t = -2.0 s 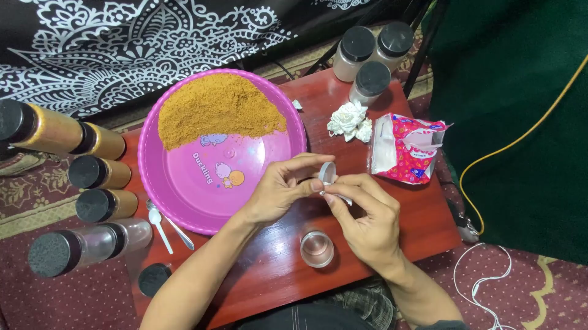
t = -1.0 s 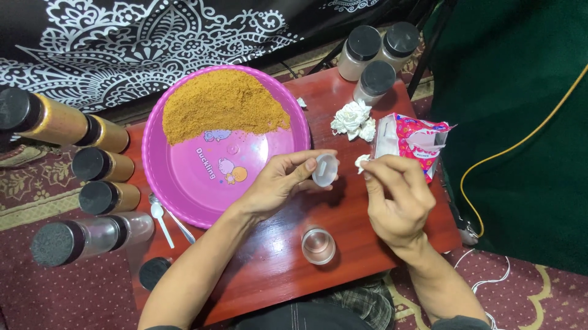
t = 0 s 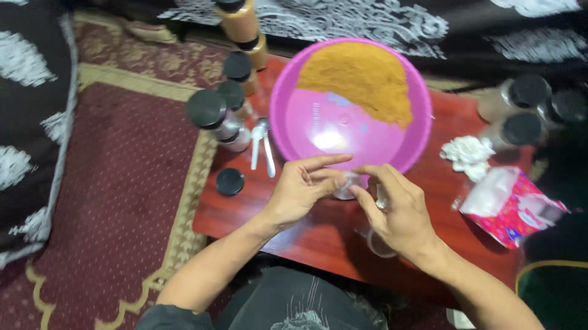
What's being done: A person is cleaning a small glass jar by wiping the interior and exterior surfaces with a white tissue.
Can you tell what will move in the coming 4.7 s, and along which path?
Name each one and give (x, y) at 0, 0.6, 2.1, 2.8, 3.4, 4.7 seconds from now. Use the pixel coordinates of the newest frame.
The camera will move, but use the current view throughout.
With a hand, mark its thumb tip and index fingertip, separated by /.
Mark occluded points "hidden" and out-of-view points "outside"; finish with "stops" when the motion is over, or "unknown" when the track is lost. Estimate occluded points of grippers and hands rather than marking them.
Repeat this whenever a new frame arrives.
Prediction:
small clear glass jar: (379, 242) (379, 242) (374, 196) (390, 130) (377, 125) (378, 123)
translucent plastic inner lid: (345, 184) (177, 206) (237, 183) stops
small white tissue wad: (380, 199) hidden (461, 163) hidden hidden hidden
pile of crumpled white tissues: (468, 155) (468, 155) (468, 155) (428, 147) (445, 163) (428, 109)
left hand: (344, 181)/(347, 155) (193, 219)/(162, 182) (404, 220)/(416, 181) (444, 145)/(434, 103) (438, 129)/(418, 98) (439, 124)/(420, 94)
right hand: (353, 188)/(356, 170) (198, 212)/(181, 199) (454, 170)/(446, 151) (442, 148)/(457, 145) (414, 118)/(419, 115) (431, 110)/(434, 103)

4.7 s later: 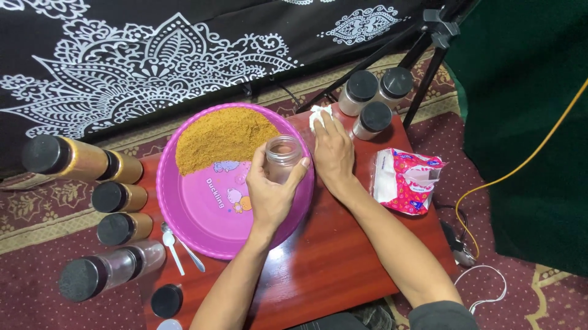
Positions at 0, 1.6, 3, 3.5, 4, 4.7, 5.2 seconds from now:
small clear glass jar: (282, 159) (257, 150) (301, 168) (352, 202) (352, 181) (348, 197) (349, 197)
pile of crumpled white tissues: (320, 116) (328, 117) (337, 132) stops
white tissue sheets: hidden hidden hidden hidden (417, 179) (430, 185) (555, 155)
left hand: (315, 161)/(287, 141) (291, 152)/(265, 133) (331, 181)/(306, 152) (376, 213)/(354, 183) (375, 188)/(354, 161) (368, 210)/(352, 178) (367, 208)/(351, 177)
right hand: (316, 128)/(314, 120) (314, 107)/(310, 103) (380, 172)/(385, 169) (416, 191)/(409, 181) (429, 181)/(423, 175) (425, 192)/(430, 179) (568, 167)/(587, 166)

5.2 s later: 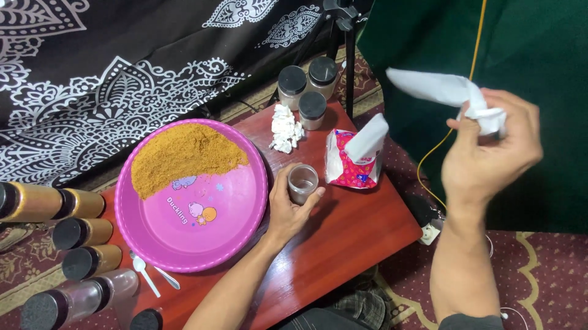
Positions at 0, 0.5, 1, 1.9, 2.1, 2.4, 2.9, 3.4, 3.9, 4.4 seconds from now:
small clear glass jar: (301, 183) (302, 184) (304, 184) (306, 186) (305, 185) (304, 183) (300, 193) (303, 200) (297, 215) (294, 222)
white tissue sheets: (450, 93) (368, 113) (362, 121) (356, 141) (371, 135) (402, 115) (312, 176) (312, 199) (306, 205) (303, 213)
left hand: (320, 190)/(299, 164) (324, 191)/(302, 166) (325, 192)/(304, 165) (326, 195)/(307, 168) (326, 195)/(306, 167) (320, 195)/(299, 166) (316, 196)/(300, 170) (322, 220)/(311, 183) (307, 242)/(312, 209) (296, 246)/(303, 219)
right hand: (465, 101)/(476, 94) (377, 127)/(376, 117) (367, 122)/(362, 113) (368, 153)/(363, 146) (384, 143)/(379, 137) (416, 144)/(420, 134) (328, 183)/(319, 180) (333, 220)/(316, 203) (329, 233)/(319, 225) (316, 242)/(323, 240)

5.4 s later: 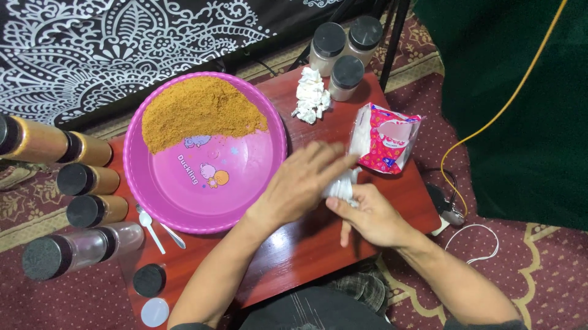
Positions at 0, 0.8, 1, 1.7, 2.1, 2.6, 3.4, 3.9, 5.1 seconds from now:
small clear glass jar: (340, 188) (320, 175) (322, 178) (298, 132) (245, 131) (247, 132) (250, 142) (252, 143) (255, 148)
white tissue sheets: (342, 187) (331, 178) (328, 180) (303, 134) (262, 131) (263, 132) (254, 143) (256, 145) (258, 150)
left hand: (324, 190)/(352, 150) (280, 133)/(316, 151) (272, 141)/(318, 152) (256, 99)/(289, 105) (191, 90)/(234, 101) (191, 100)/(232, 108) (176, 120)/(236, 116) (181, 119)/(239, 116) (184, 122)/(245, 122)
right hand: (335, 200)/(325, 208) (326, 222)/(331, 218) (324, 233)/(319, 204) (300, 152)/(290, 164) (266, 161)/(280, 163) (263, 172)/(270, 167) (274, 178)/(251, 156) (270, 170)/(251, 158) (275, 202)/(247, 171)

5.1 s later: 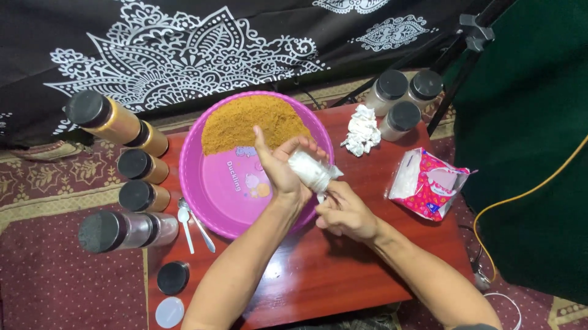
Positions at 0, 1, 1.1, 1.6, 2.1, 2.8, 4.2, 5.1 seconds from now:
small clear glass jar: (310, 171) (322, 160) (318, 165) (309, 173) (315, 173) (312, 171) (316, 169) (327, 159)
white tissue sheets: (315, 173) (335, 164) (332, 168) (316, 174) (319, 175) (318, 173) (326, 172) (332, 161)
left hand: (252, 135)/(304, 145) (270, 120)/(314, 127) (271, 118)/(313, 130) (255, 132)/(300, 144) (269, 130)/(305, 142) (257, 129)/(296, 142) (266, 129)/(308, 144) (279, 125)/(314, 130)
right hand: (322, 225)/(301, 190) (315, 180)/(327, 199) (318, 187)/(335, 204) (319, 224)/(310, 201) (319, 190)/(306, 191) (324, 222)/(314, 204) (325, 221)/(309, 203) (329, 177)/(314, 176)

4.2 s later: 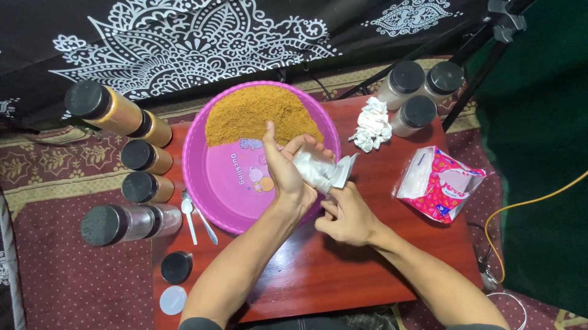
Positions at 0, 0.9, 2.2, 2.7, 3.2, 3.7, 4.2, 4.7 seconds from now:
small clear glass jar: (315, 169) (328, 158) (313, 169) (310, 177) (322, 169) (312, 164) (309, 177) (305, 174)
white tissue sheets: (326, 172) (333, 160) (328, 175) (319, 181) (324, 170) (328, 169) (316, 182) (317, 182)
left hand: (264, 125)/(309, 141) (276, 122)/(315, 127) (289, 126)/(308, 139) (271, 130)/(308, 148) (299, 127)/(317, 131) (283, 117)/(299, 135) (256, 127)/(284, 143) (254, 136)/(280, 143)
right hand: (323, 223)/(307, 204) (329, 178)/(313, 176) (319, 193)/(337, 202) (308, 235)/(295, 194) (325, 185)/(308, 189) (320, 202)/(329, 207) (326, 228)/(305, 195) (333, 240)/(304, 194)

